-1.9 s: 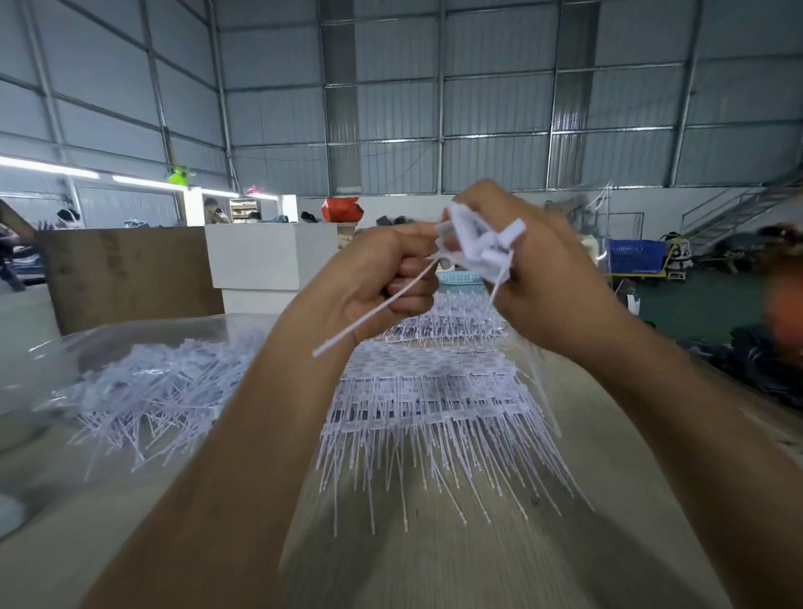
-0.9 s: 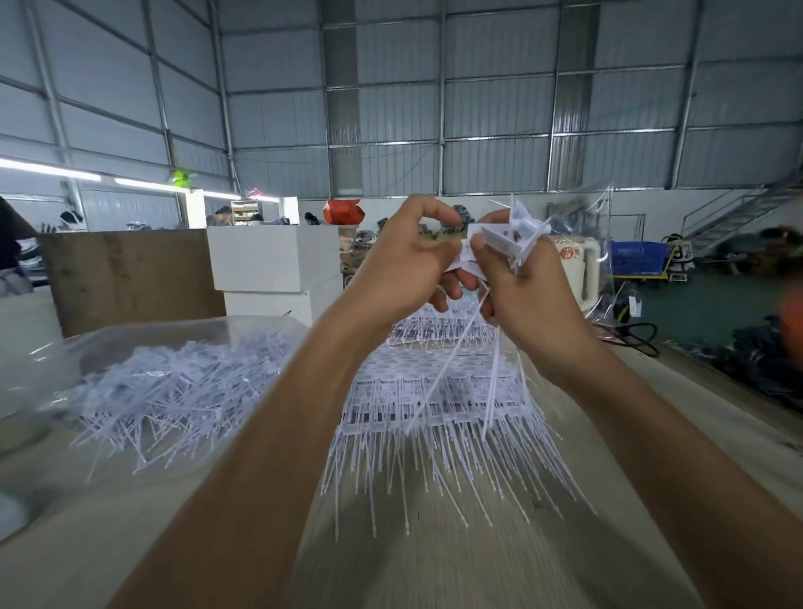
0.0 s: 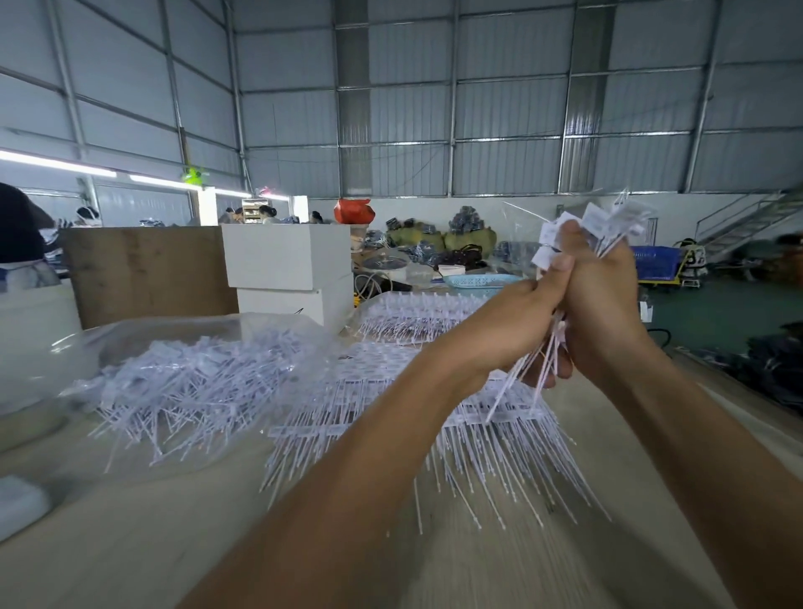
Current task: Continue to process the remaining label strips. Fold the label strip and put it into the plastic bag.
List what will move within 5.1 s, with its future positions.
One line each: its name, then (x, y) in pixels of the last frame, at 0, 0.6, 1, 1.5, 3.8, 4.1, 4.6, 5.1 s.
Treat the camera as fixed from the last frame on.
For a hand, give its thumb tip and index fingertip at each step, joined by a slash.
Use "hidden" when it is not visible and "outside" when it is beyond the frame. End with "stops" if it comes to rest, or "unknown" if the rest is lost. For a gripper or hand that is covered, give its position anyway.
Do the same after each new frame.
bunch of white label ties: (590, 234) (571, 243) (375, 241) (135, 439) hidden hidden hidden hidden
clear plastic bag of label ties: (188, 387) (188, 387) (188, 387) (188, 387) (148, 374) (140, 383) (177, 392) (177, 392)
left hand: (569, 253)/(580, 311) (537, 282)/(542, 311) (344, 277)/(347, 310) (64, 495)/(79, 501) (253, 362)/(252, 367) (258, 357)/(259, 369) (310, 250)/(304, 262) (352, 334)/(350, 335)
right hand: (568, 218)/(561, 214) (537, 234)/(534, 238) (516, 237)/(502, 203) (251, 454)/(242, 406) (269, 299)/(263, 313) (263, 318)/(255, 317) (477, 369)/(468, 361) (526, 394)/(526, 392)

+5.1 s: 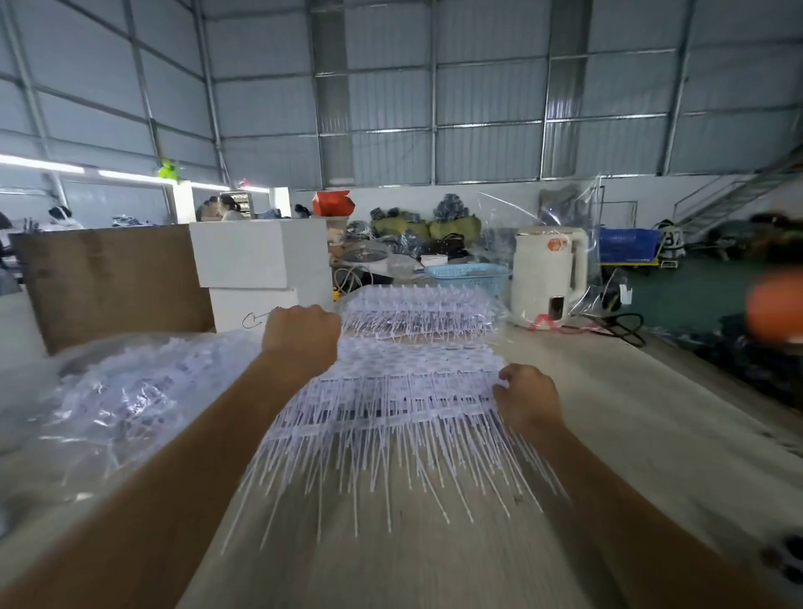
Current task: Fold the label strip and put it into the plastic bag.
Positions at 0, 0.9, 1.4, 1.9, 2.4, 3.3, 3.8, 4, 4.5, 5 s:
white label tie strip: (408, 373) (396, 324) (413, 251) (353, 295) (310, 270) (424, 227) (432, 233) (309, 285) (329, 280) (333, 307)
left hand: (326, 334)/(325, 334) (377, 330)/(379, 318) (369, 265)/(388, 238) (443, 252)/(448, 256) (453, 236)/(448, 261) (423, 205)/(427, 242) (454, 229)/(458, 226) (456, 242)/(453, 242) (457, 276)/(456, 288) (444, 279)/(454, 273)
right hand: (503, 386)/(502, 383) (522, 314)/(520, 314) (546, 246)/(540, 253) (477, 249)/(469, 246) (494, 260)/(476, 259) (454, 218)/(448, 224) (486, 206)/(480, 209) (484, 225)/(482, 228) (493, 279)/(490, 279) (515, 252)/(480, 240)

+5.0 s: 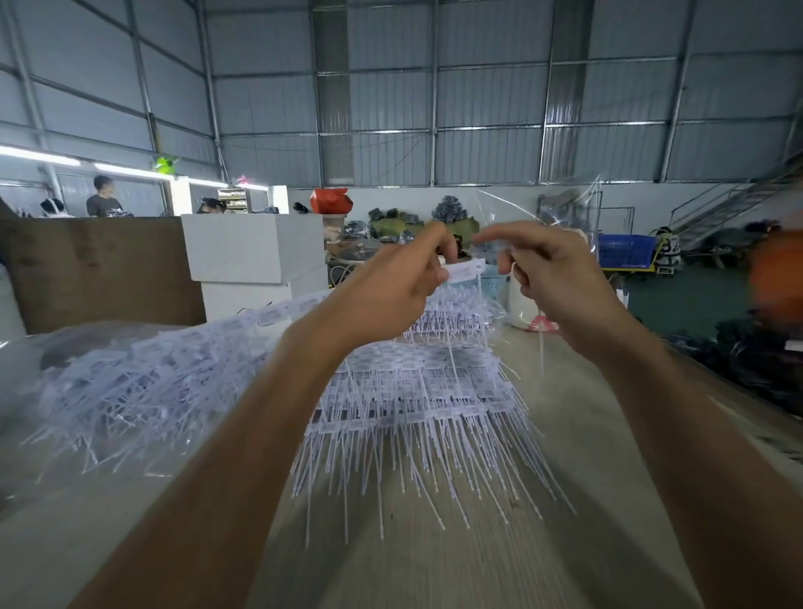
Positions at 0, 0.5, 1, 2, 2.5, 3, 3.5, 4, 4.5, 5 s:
white label tie strip: (324, 299) (307, 285) (361, 269) (338, 297) (353, 291) (349, 295) (350, 295) (433, 253) (436, 255) (392, 273)
bunch of white label ties: hidden hidden (470, 233) (491, 227) (515, 231) (507, 200) (508, 215) (502, 217) (487, 231) (532, 246)
left hand: (441, 272)/(451, 266) (436, 240)/(424, 249) (420, 235)/(411, 260) (439, 239)/(434, 261) (453, 251)/(444, 269) (434, 249)/(440, 261) (439, 251)/(441, 273) (426, 234)/(427, 264) (425, 237)/(424, 268) (456, 240)/(439, 272)
right hand: (515, 246)/(478, 233) (471, 252)/(465, 256) (443, 263)/(447, 261) (466, 228)/(461, 249) (517, 219)/(498, 210) (494, 213)/(484, 245) (470, 234)/(474, 252) (462, 247)/(463, 258) (478, 251)/(466, 266) (523, 267)/(506, 287)

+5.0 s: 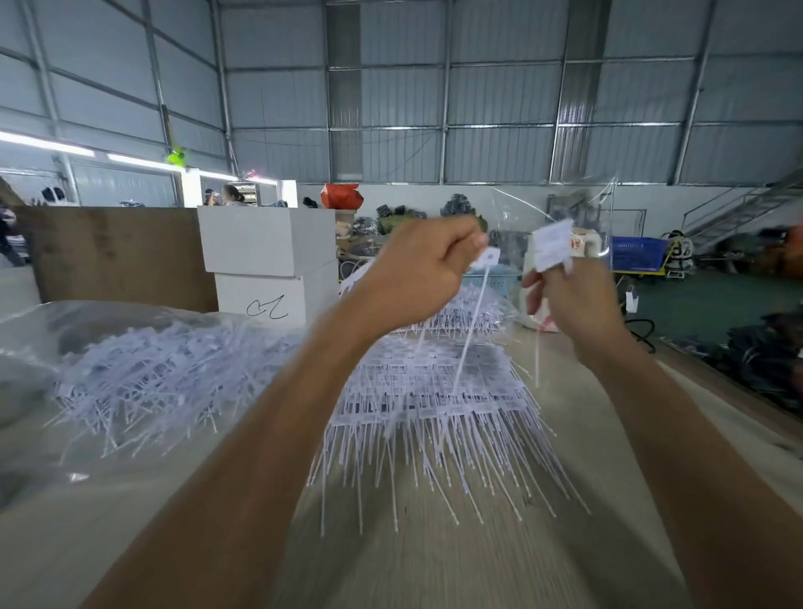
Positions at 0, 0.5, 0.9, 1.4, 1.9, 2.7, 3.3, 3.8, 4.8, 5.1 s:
white label tie strip: (414, 267) (384, 283) (371, 287) (410, 270) (442, 252) (384, 270) (381, 276) (384, 278) (399, 282) (413, 273)
bunch of white label ties: (552, 245) (547, 225) (537, 214) (546, 217) (512, 243) (543, 228) (562, 215) (546, 218) (498, 242) (530, 226)
left hand: (478, 236)/(461, 268) (470, 239)/(458, 261) (472, 254)/(467, 251) (446, 238)/(440, 267) (437, 236)/(427, 268) (467, 239)/(449, 267) (459, 243)/(441, 272) (463, 242)/(446, 272) (472, 245)/(478, 260) (464, 241)/(459, 257)
right hand: (541, 266)/(524, 286) (509, 224)/(495, 252) (482, 245)/(489, 263) (488, 249)/(490, 250) (493, 251)/(487, 248) (521, 254)/(513, 257) (528, 222)/(511, 213) (512, 223)/(495, 222) (460, 265)/(460, 286) (484, 251)/(483, 271)

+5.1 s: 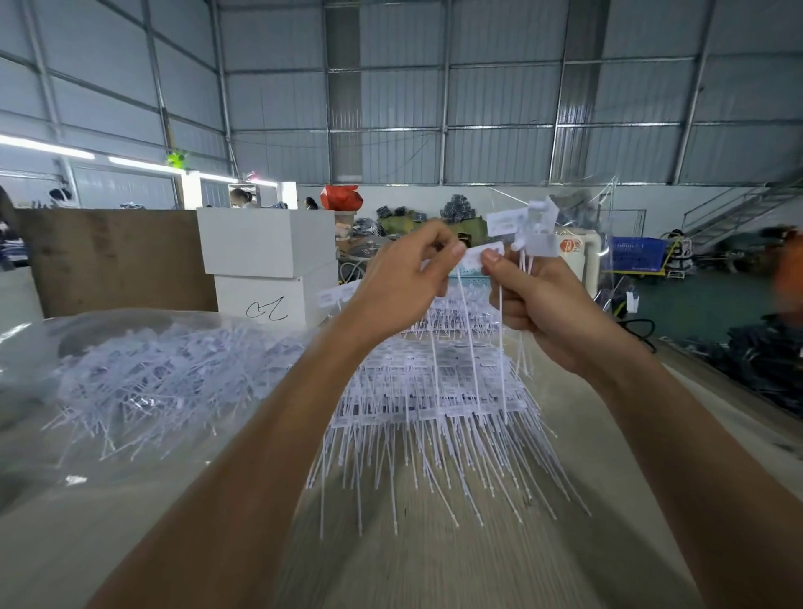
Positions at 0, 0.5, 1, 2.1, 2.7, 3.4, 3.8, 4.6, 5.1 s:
white label tie strip: (412, 274) (440, 269) (434, 259) (388, 274) (412, 283) (424, 259) (446, 255) (439, 243) (406, 256)
bunch of white label ties: (529, 226) (503, 238) (475, 255) (555, 215) (551, 219) (541, 207) (511, 233) (550, 213) (542, 205)
left hand: (463, 241)/(458, 257) (449, 241)/(448, 269) (438, 230)/(441, 260) (461, 246)/(475, 240) (467, 268)/(482, 233) (450, 235)/(445, 259) (439, 227)/(436, 268) (439, 213)/(418, 254) (464, 236)/(447, 250)
right hand: (483, 252)/(482, 272) (466, 267)/(478, 282) (481, 267)/(471, 253) (532, 219)/(526, 252) (500, 221)/(497, 240) (485, 242)/(485, 249) (468, 259)/(479, 270) (471, 252)/(476, 247) (497, 237)/(497, 239)

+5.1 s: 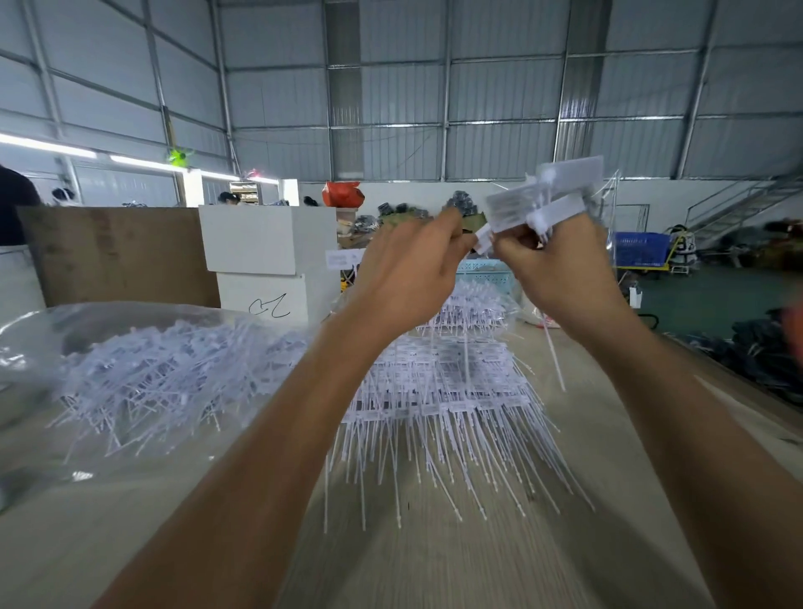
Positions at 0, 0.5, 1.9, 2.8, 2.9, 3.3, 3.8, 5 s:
white label tie strip: (408, 251) (418, 252) (452, 264) (437, 253) (442, 251) (442, 257) (444, 254) (454, 275)
bunch of white label ties: (545, 198) (561, 213) (551, 223) (513, 243) (509, 245) (520, 229) (533, 217) (503, 242)
left hand: (466, 231)/(449, 245) (475, 226)/(466, 242) (465, 248)/(460, 254) (439, 248)/(452, 247) (446, 234)/(452, 242) (463, 249)/(466, 247) (471, 243)/(464, 252) (462, 269)/(461, 251)
right hand: (499, 232)/(499, 234) (545, 231)/(539, 239) (482, 258)/(478, 246) unknown

